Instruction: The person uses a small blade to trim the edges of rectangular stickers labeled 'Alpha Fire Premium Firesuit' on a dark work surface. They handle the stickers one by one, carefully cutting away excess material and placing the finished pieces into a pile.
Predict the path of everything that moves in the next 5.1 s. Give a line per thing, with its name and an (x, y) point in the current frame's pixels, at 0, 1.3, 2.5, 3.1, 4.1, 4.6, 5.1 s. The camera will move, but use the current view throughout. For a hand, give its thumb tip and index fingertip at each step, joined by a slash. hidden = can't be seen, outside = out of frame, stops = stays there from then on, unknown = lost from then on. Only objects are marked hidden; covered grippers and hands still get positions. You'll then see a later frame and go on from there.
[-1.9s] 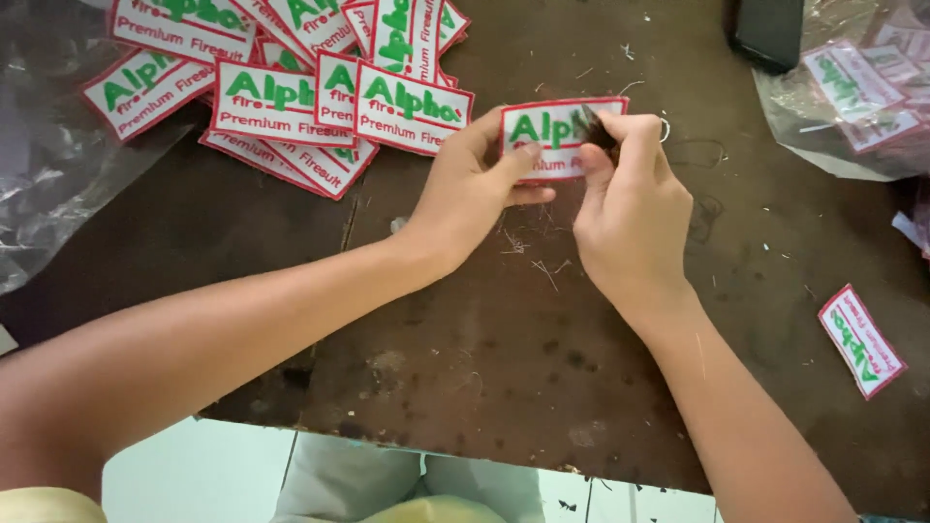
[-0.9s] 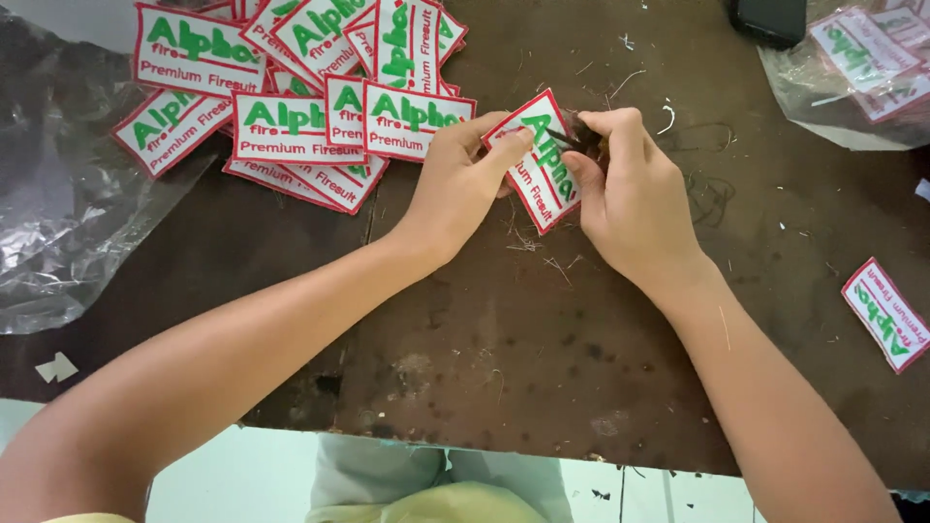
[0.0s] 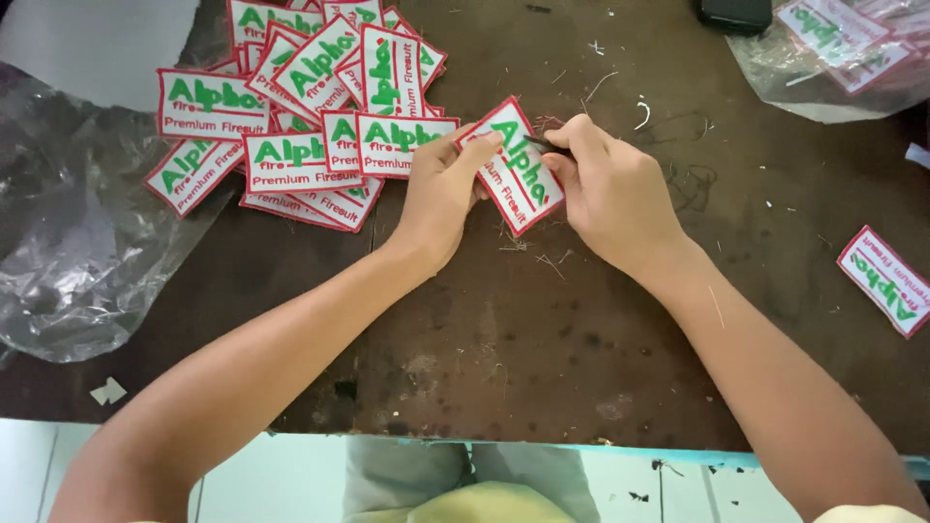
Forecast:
Alpha Fire embroidered patch: (514, 166) (529, 117) (567, 125) (571, 127) (554, 121) (562, 114) (565, 115)
left hand: (495, 141)/(499, 133) (497, 130)/(508, 119) (508, 146)/(522, 114) (515, 152)/(529, 120) (508, 147)/(516, 136) (499, 140)/(508, 130) (500, 140)/(508, 123)
right hand: (544, 159)/(553, 144) (542, 169)/(570, 124) (537, 168)/(574, 158) (548, 162)/(579, 160) (542, 170)/(561, 159) (536, 174)/(561, 158) (537, 171)/(569, 155)

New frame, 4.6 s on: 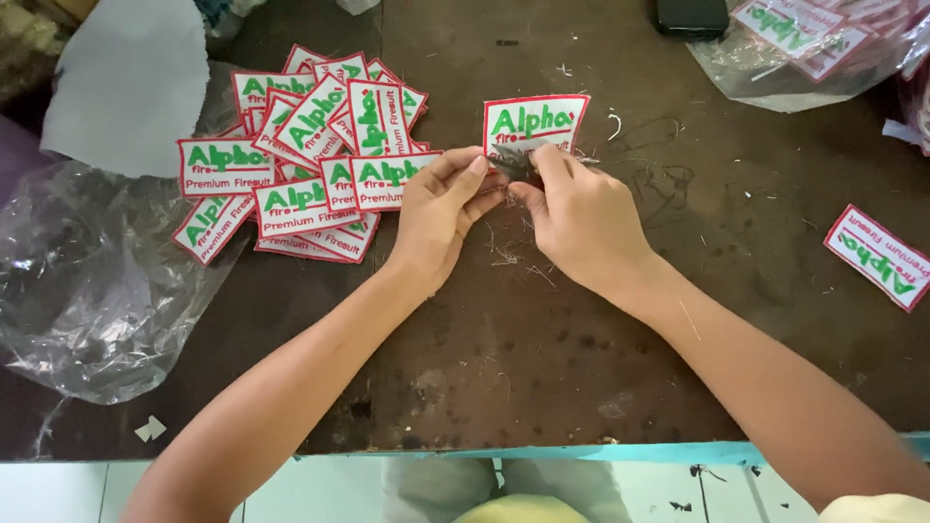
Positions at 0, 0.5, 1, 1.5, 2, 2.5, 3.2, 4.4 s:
Alpha Fire embroidered patch: (533, 132) (536, 133) (538, 128) (531, 129) (526, 135) (528, 142) (526, 145) (532, 155)
left hand: (479, 162)/(487, 152) (479, 162)/(486, 146) (497, 170)/(500, 145) (485, 165)/(488, 148) stops

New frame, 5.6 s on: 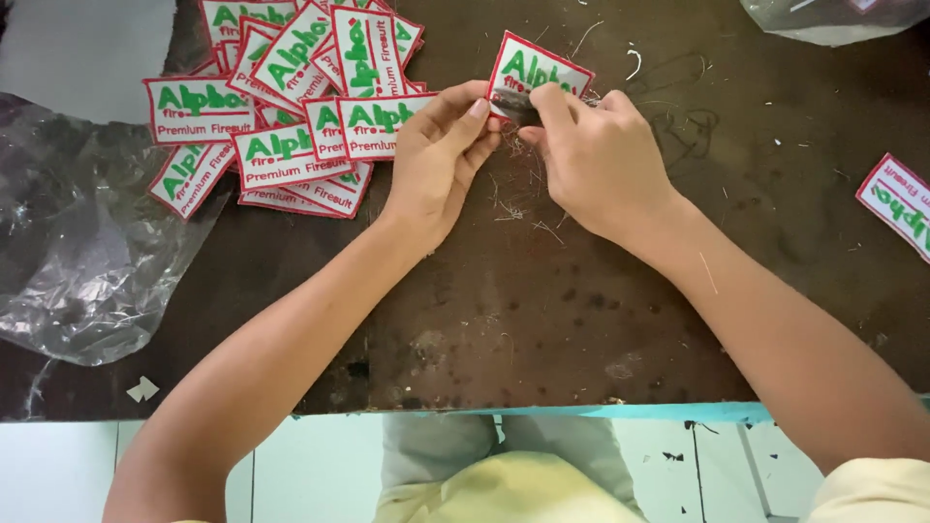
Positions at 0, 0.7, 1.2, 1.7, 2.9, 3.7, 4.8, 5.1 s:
Alpha Fire embroidered patch: (536, 84) (534, 65) (530, 72) (530, 72) (525, 65) (526, 67) (518, 65) (517, 69)
small metal thread snips: (522, 108) (537, 93) (536, 103) (536, 100) (526, 106) (536, 98) (529, 97) (525, 100)
left hand: (487, 106)/(492, 93) (489, 109)/(509, 89) (488, 104)/(493, 83) stops
right hand: (531, 119)/(551, 124) (532, 113)/(563, 97) (530, 127)/(559, 103) (527, 122)/(559, 101) (522, 126)/(549, 112) (534, 118)/(564, 97) (526, 123)/(556, 104) (528, 117)/(552, 108)

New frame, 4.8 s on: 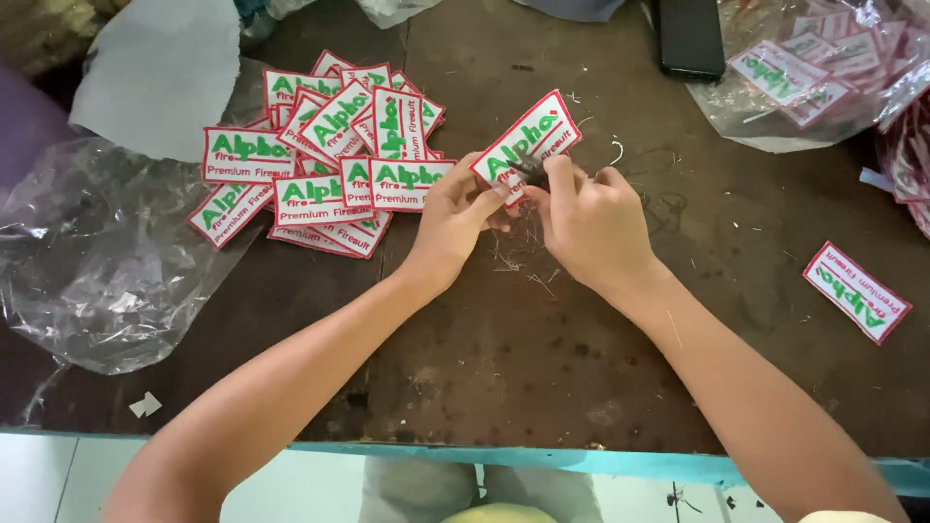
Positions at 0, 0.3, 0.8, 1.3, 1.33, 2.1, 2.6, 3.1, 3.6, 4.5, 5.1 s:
Alpha Fire embroidered patch: (526, 147) (525, 150) (523, 150) (523, 164) (523, 166) (517, 168) (515, 169) (529, 220) (529, 212) (514, 168) (489, 177)
small metal thread snips: (533, 173) (530, 175) (539, 172) (541, 175) (545, 167) (536, 175) (565, 157) (571, 177) (630, 154) (585, 173) (606, 155)
left hand: (506, 187)/(508, 159) (504, 187)/(508, 158) (500, 185)/(503, 154) (501, 184)/(507, 166) (500, 184)/(506, 167) (498, 183)/(500, 163) (495, 179)/(499, 163) (504, 209)/(520, 201) (496, 202)/(512, 194) (507, 186)/(503, 167) (497, 192)/(490, 188)
right hand: (530, 193)/(555, 180) (532, 189)/(552, 183) (536, 185)/(559, 168) (531, 185)/(557, 170) (533, 183)/(558, 169) (530, 189)/(547, 185) (555, 171)/(577, 164) (539, 201)/(560, 190) (592, 144)/(584, 162) (533, 181)/(533, 192) (572, 157)/(552, 179)

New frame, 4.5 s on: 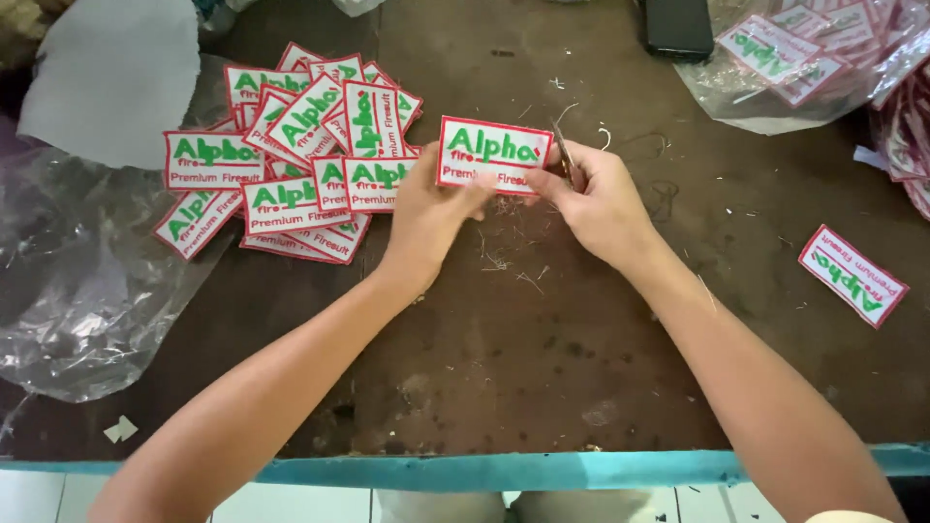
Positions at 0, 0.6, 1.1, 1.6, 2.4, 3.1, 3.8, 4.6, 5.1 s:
Alpha Fire embroidered patch: (494, 157) (470, 167) (446, 154) stops
small metal thread snips: (568, 160) (590, 139) (536, 156) (527, 165) (528, 161) (512, 169) (525, 156) (513, 161) (520, 162)
left hand: (488, 176)/(483, 157) (479, 182)/(472, 178) (476, 169)/(457, 153) (485, 176)/(467, 159) (475, 168)/(461, 155) (472, 167)/(452, 147) (469, 165)/(452, 150) stops
right hand: (515, 170)/(515, 182) (555, 143)/(535, 167) (534, 171)/(549, 148) (528, 179)/(539, 153) (534, 174)/(542, 159) (521, 184)/(529, 167) (526, 172)/(539, 155) (521, 176)/(529, 166) (518, 181)/(531, 164)

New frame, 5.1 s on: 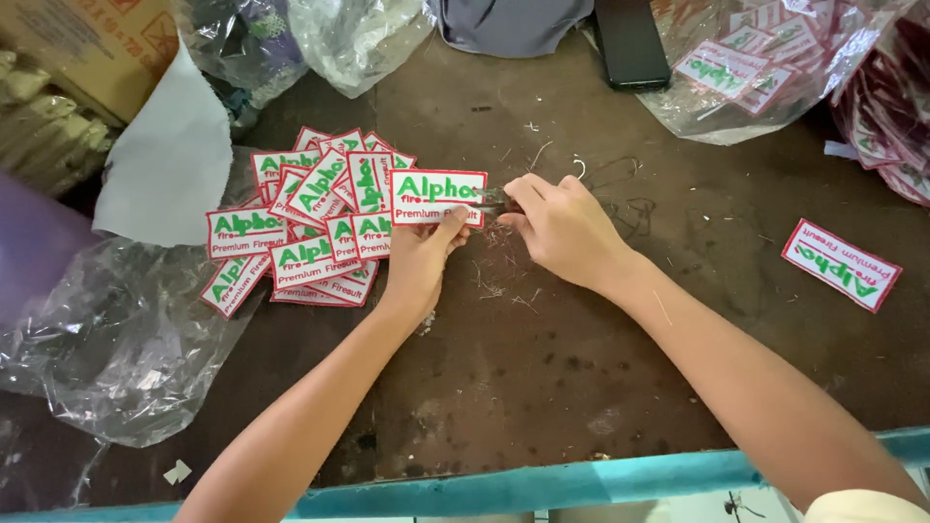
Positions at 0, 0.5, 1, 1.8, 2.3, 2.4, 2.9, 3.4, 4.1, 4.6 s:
Alpha Fire embroidered patch: (437, 199) (436, 197) (434, 196) (430, 198) (428, 196) (427, 197) (432, 197) (463, 194) (449, 172) (437, 170)
small metal thread snips: (501, 200) (501, 195) (499, 194) (491, 200) (494, 195) (496, 194) (496, 192) (534, 202) (502, 191) (520, 175)
left hand: (464, 211)/(447, 203) (461, 211)/(448, 204) (459, 212)/(446, 205) (457, 213)/(440, 202) (456, 209)/(441, 200) (455, 207)/(440, 197) (460, 210)/(447, 198) (435, 197)/(465, 208) (449, 203)/(437, 190) (437, 202)/(423, 189)
right hand: (502, 217)/(512, 202) (504, 213)/(518, 196) (504, 211)/(516, 195) (494, 217)/(503, 198) (498, 210)/(508, 199) (498, 209)/(508, 199) (498, 207)/(510, 200) (507, 192)/(521, 219) (504, 212)/(512, 184) (499, 204)/(515, 185)

